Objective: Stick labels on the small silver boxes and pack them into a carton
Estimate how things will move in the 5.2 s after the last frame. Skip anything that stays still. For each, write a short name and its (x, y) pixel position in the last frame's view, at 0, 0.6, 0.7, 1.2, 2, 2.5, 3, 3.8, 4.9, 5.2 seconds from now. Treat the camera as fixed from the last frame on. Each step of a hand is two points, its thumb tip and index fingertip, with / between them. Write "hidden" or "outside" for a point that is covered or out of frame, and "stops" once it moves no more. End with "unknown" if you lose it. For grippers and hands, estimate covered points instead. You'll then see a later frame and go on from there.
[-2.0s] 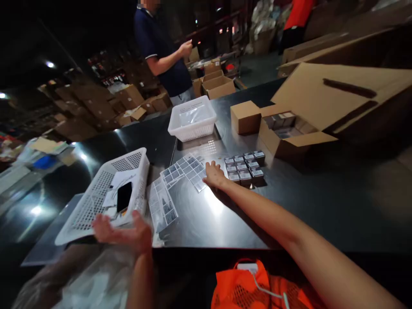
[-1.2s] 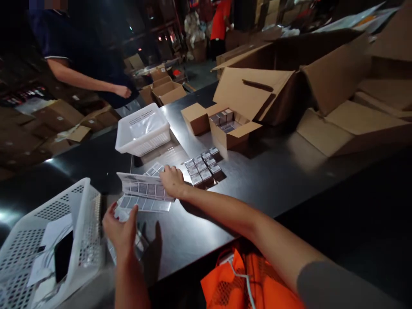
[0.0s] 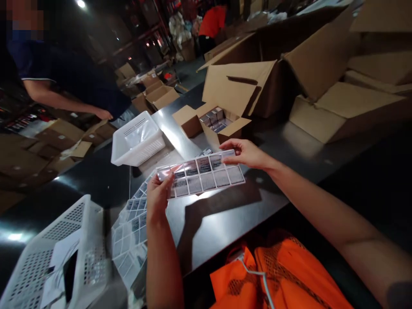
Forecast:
label sheet: (201, 174) (175, 197) (173, 206) (172, 215) (184, 222) stops
small silver box: (211, 172) (211, 172) (211, 172) (211, 172) (196, 151) (188, 182) (196, 185) (196, 185) (176, 177) (170, 175)
small printed label: hidden hidden hidden hidden (186, 129) (190, 164) (191, 180) (193, 181) (172, 178) (166, 178)
left hand: (173, 174)/(168, 173) (154, 185)/(145, 177) (163, 183)/(162, 175) (171, 181)/(173, 180) (174, 181)/(179, 176) (188, 186)/(177, 173) (194, 189)/(187, 175) (195, 189)/(187, 175) unknown
right hand: (220, 162)/(216, 153) (181, 182)/(179, 179) (177, 188)/(176, 185) (182, 194)/(180, 190) (200, 154)/(184, 141) (193, 168)/(193, 161) (192, 177)/(194, 158) (192, 177)/(195, 160) (193, 178)/(188, 167) (184, 202)/(181, 168)

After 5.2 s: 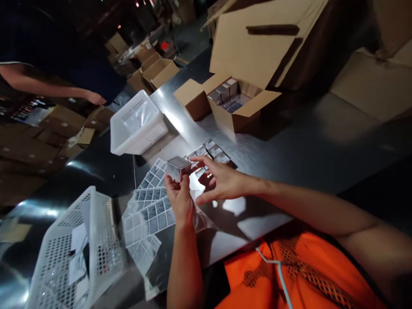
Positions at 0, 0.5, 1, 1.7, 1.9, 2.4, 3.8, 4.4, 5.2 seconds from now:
label sheet: (196, 215) (194, 210) (194, 206) (195, 203) (195, 203) (192, 203) (207, 209) stops
small silver box: (178, 167) (174, 171) (181, 170) (180, 169) (178, 168) (174, 169) (212, 176) (213, 176) (227, 122)
small printed label: hidden hidden hidden hidden hidden (196, 205) (213, 174) (213, 174) (226, 130)
left hand: (188, 172)/(175, 166) (183, 171)/(165, 168) (188, 171)/(172, 166) (186, 175)/(169, 171) (186, 174)/(167, 167) (182, 173)/(165, 168) (210, 183)/(203, 168) (209, 183)/(203, 168) (207, 185)/(194, 168)
right hand: (197, 204)/(190, 161) (207, 200)/(200, 193) (206, 202)/(204, 202) (212, 199)/(207, 203) (210, 199)/(207, 203) (206, 215)/(204, 218) (214, 169)/(222, 152) (213, 168)/(221, 153) (228, 129)/(221, 111)

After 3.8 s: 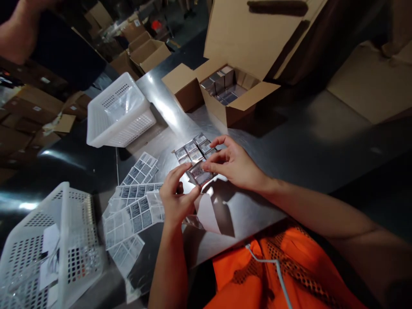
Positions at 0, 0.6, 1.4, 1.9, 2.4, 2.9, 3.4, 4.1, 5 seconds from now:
label sheet: (196, 212) (196, 212) (196, 212) (196, 212) (196, 212) (173, 216) (173, 215) (178, 215) (194, 215)
small silver box: (200, 174) (201, 174) (218, 114) (216, 78) hidden hidden hidden hidden hidden
small silver box: (214, 157) (214, 157) (214, 157) (214, 157) (214, 157) (214, 157) (214, 157) (214, 157) (218, 164)
small printed label: (201, 173) (202, 172) (217, 123) hidden hidden hidden hidden hidden hidden
small printed label: hidden hidden hidden hidden hidden hidden hidden (191, 203) (207, 142)
left hand: (198, 182)/(191, 165) (197, 181)/(190, 165) (195, 184)/(180, 165) (186, 178)/(176, 165) (151, 175)/(152, 165) (161, 172)/(168, 168) (168, 171)/(173, 170) (170, 172)/(177, 170) (181, 173)/(184, 174)
right hand: (202, 167)/(211, 148) (201, 166)/(210, 149) (219, 121)/(212, 99) (219, 91)/(214, 78) (177, 198)/(163, 180) (187, 195)/(184, 184) (197, 218)/(191, 217) (193, 200)/(191, 193) (223, 166)/(209, 151)

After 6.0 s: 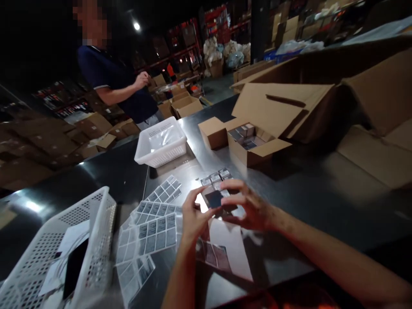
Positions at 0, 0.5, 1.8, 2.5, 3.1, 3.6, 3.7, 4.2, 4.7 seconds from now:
label sheet: (216, 245) (216, 245) (216, 245) (224, 242) (234, 238) stops
small silver box: (211, 199) (221, 200) (208, 196) (195, 190) (212, 197) (227, 205) stops
small printed label: hidden hidden hidden hidden (233, 189) (230, 203) stops
left hand: (215, 202)/(207, 188) (224, 208)/(214, 192) (214, 200)/(202, 187) (202, 192)/(190, 187) (216, 206)/(204, 190) (222, 215)/(216, 194) stops
right hand: (224, 212)/(222, 204) (226, 196)/(225, 179) (225, 194)/(235, 176) unknown

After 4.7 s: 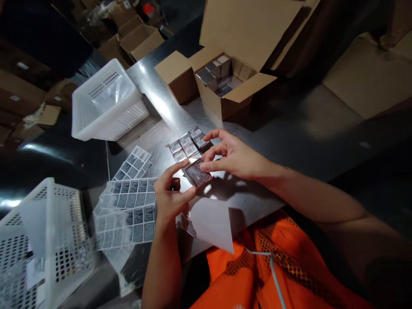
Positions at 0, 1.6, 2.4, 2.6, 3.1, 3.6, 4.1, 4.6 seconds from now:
label sheet: (206, 221) (206, 221) (180, 198) (177, 200) (185, 196) (208, 211) stops
small silver box: (198, 174) (222, 64) hidden hidden hidden hidden hidden hidden
small silver box: (201, 142) (201, 142) (201, 142) (201, 142) (201, 142) (202, 143) (216, 145) (190, 159)
small printed label: hidden hidden hidden hidden (186, 190) (182, 132) (203, 126) (178, 152)
left hand: (195, 182)/(186, 163) (183, 171)/(176, 158) (157, 166)/(161, 161) (156, 166)/(165, 163) (157, 169)/(167, 163) (163, 164)/(167, 165) (185, 168)/(176, 159) (185, 171)/(171, 157)
right hand: (199, 171)/(205, 142) (207, 61)/(210, 53) (186, 184)/(178, 176) (187, 184)/(180, 175) (187, 188)/(180, 179) (201, 156)/(186, 147) (210, 153)/(199, 142) (191, 161)/(194, 146)

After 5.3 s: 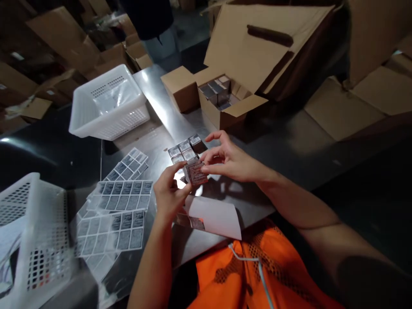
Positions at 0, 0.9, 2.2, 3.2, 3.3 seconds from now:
small silver box: (196, 172) (196, 173) (171, 161) (195, 179) (195, 179)
small printed label: (197, 171) (197, 172) (164, 166) hidden hidden
left hand: (194, 178)/(185, 163) (197, 180)/(188, 164) (176, 171)/(158, 159) (198, 187)/(185, 170) (199, 187)/(186, 170)
right hand: (201, 170)/(206, 147) (202, 172)/(206, 145) (201, 181)/(207, 172) (203, 174)/(204, 149) (203, 174)/(204, 149)

